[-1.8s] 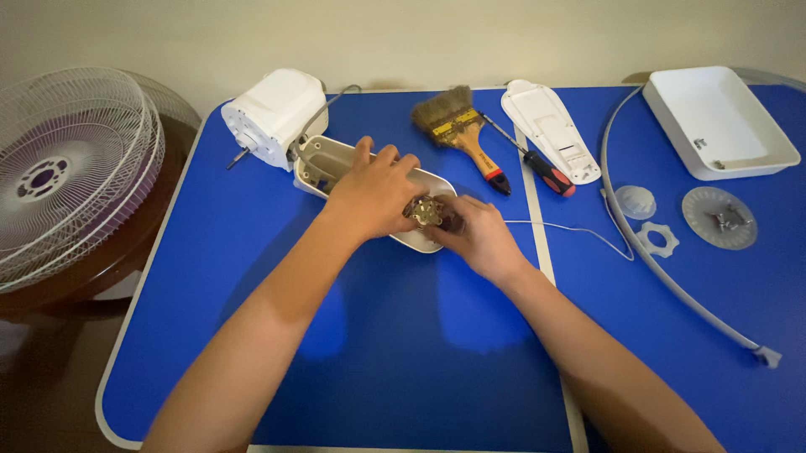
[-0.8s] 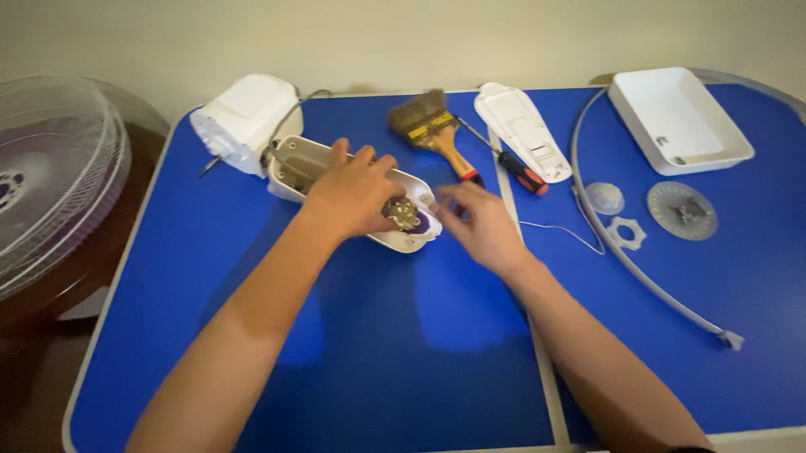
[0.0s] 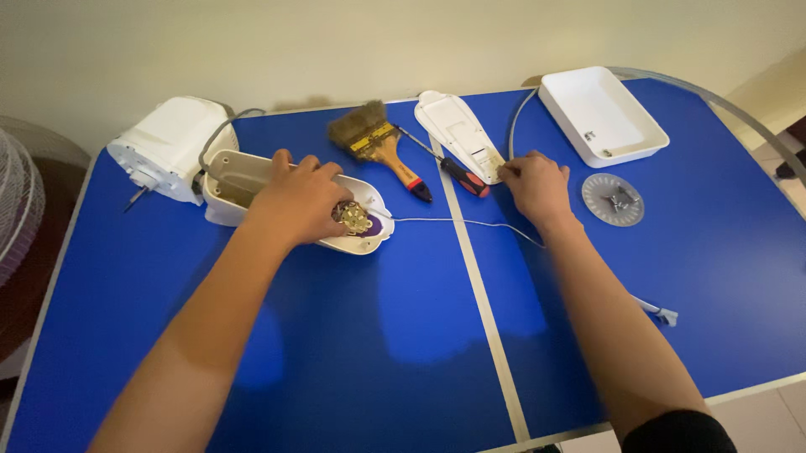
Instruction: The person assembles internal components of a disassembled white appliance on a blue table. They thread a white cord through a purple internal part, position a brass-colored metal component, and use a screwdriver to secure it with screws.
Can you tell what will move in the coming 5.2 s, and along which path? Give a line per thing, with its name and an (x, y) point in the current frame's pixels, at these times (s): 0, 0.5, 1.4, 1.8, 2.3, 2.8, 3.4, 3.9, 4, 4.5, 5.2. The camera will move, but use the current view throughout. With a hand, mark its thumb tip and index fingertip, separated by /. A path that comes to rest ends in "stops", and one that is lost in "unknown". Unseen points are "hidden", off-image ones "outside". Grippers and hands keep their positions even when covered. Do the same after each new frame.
right hand: (505, 173)/(506, 171) (502, 159)/(504, 158) (379, 221)/(374, 213) (379, 226)/(372, 220) (382, 245)/(362, 224) (384, 244)/(361, 226) (390, 234)/(369, 214) (385, 238)/(375, 229) (385, 239)/(374, 229) (384, 223)/(381, 217) (381, 218)/(378, 211)

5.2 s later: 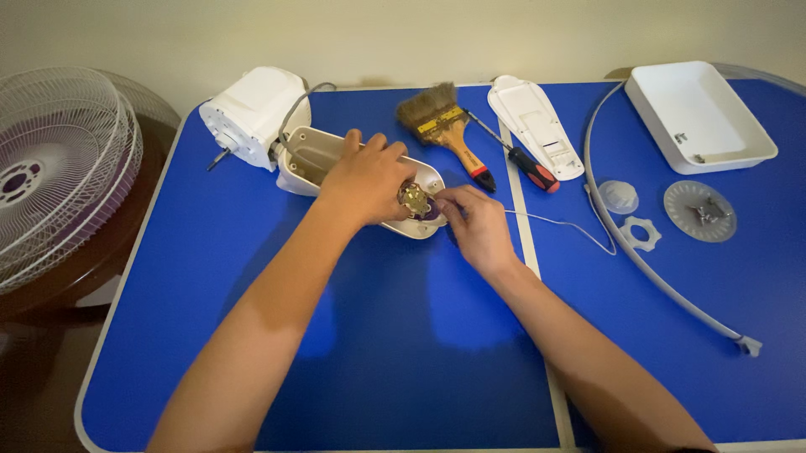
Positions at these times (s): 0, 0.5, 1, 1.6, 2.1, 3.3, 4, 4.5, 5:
right hand: (439, 203)/(437, 195) (446, 227)/(435, 217) (451, 235)/(429, 218) (447, 222)/(436, 201) (446, 213)/(438, 209) (434, 211)/(430, 205) (434, 218)/(423, 206) (435, 216)/(428, 205) (430, 218)/(417, 204)

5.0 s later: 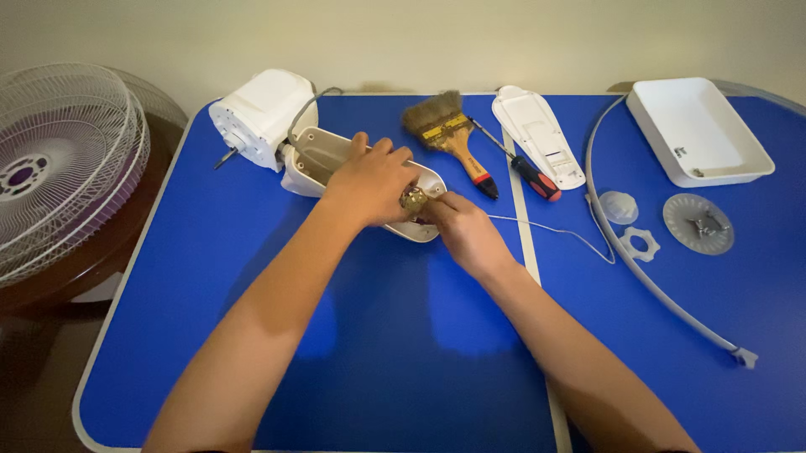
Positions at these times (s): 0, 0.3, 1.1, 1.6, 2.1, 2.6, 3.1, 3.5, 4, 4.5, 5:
left hand: (412, 206)/(404, 188) (411, 207)/(407, 184) (413, 212)/(407, 187) (410, 213)/(408, 187) (408, 218)/(410, 187) (412, 212)/(407, 185) (412, 211)/(411, 184) (408, 214)/(409, 186) (405, 216)/(406, 187) (415, 216)/(419, 178) (415, 211)/(411, 188)
right hand: (433, 222)/(422, 209) (430, 216)/(427, 204) (436, 217)/(430, 207) (436, 212)/(432, 205) (436, 213)/(433, 205) (437, 208)/(432, 202) (439, 207)/(433, 200) (437, 212)/(432, 204) (436, 215)/(431, 207) (436, 212)/(430, 203) (440, 208)/(436, 197)

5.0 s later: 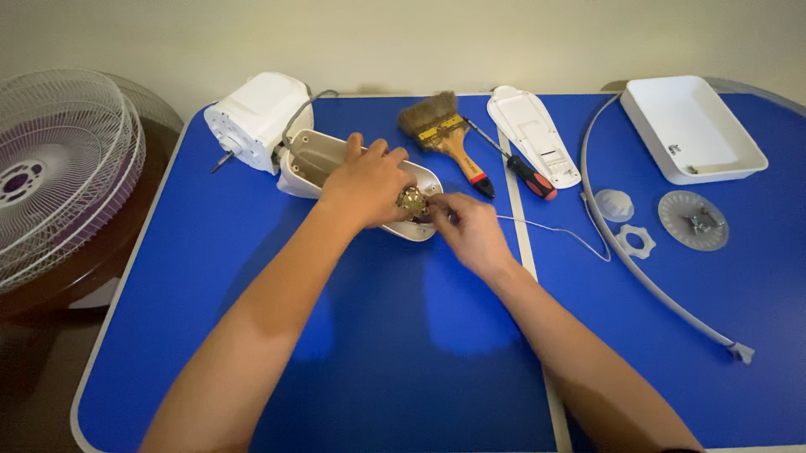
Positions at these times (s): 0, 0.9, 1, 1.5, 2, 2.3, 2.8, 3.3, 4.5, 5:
red and black screwdriver: (515, 164) (516, 164) (515, 165) (547, 153) (507, 198) (502, 200) (500, 203) (500, 202) (485, 213) (487, 212)
right hand: (435, 210)/(431, 199) (523, 186)/(539, 176) (521, 187)/(536, 177) (578, 146)/(603, 137) (543, 185)/(568, 170) (537, 190)/(562, 177) (532, 192)/(558, 178) (533, 190)/(559, 176) (522, 202)/(522, 178) (529, 200)/(521, 182)

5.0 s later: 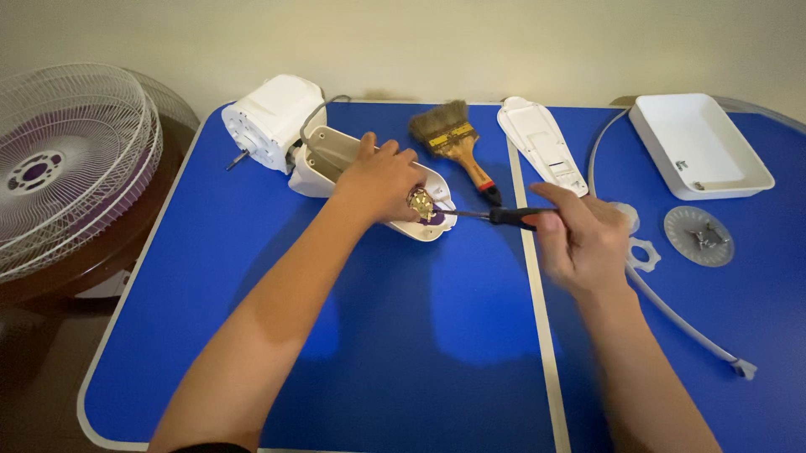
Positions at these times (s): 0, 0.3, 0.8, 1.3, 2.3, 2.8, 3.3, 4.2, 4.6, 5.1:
red and black screwdriver: (502, 216) (499, 220) (497, 216) (500, 218) (496, 207) (497, 216) (497, 212) (484, 213) stops
right hand: (544, 206)/(537, 188) (542, 205)/(534, 181) (529, 209)/(535, 208) (539, 201)/(533, 190) (534, 203)/(538, 176) (529, 205)/(533, 191) (524, 206)/(552, 217) (496, 207)/(506, 196) (504, 211)/(513, 186) (512, 210)/(525, 188)

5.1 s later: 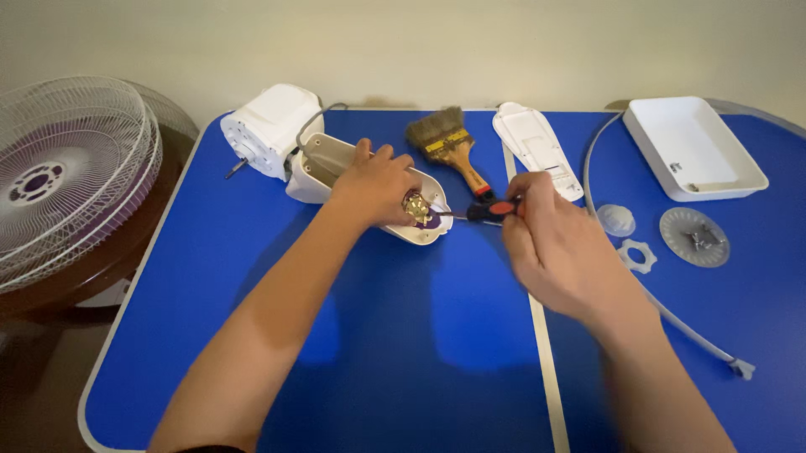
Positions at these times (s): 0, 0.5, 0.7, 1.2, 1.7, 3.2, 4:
right hand: (504, 213)/(516, 191) (508, 203)/(508, 185) (500, 196)/(501, 189) (502, 194)/(509, 189) (490, 205)/(494, 191) (471, 215)/(492, 201) (483, 211)/(492, 202)

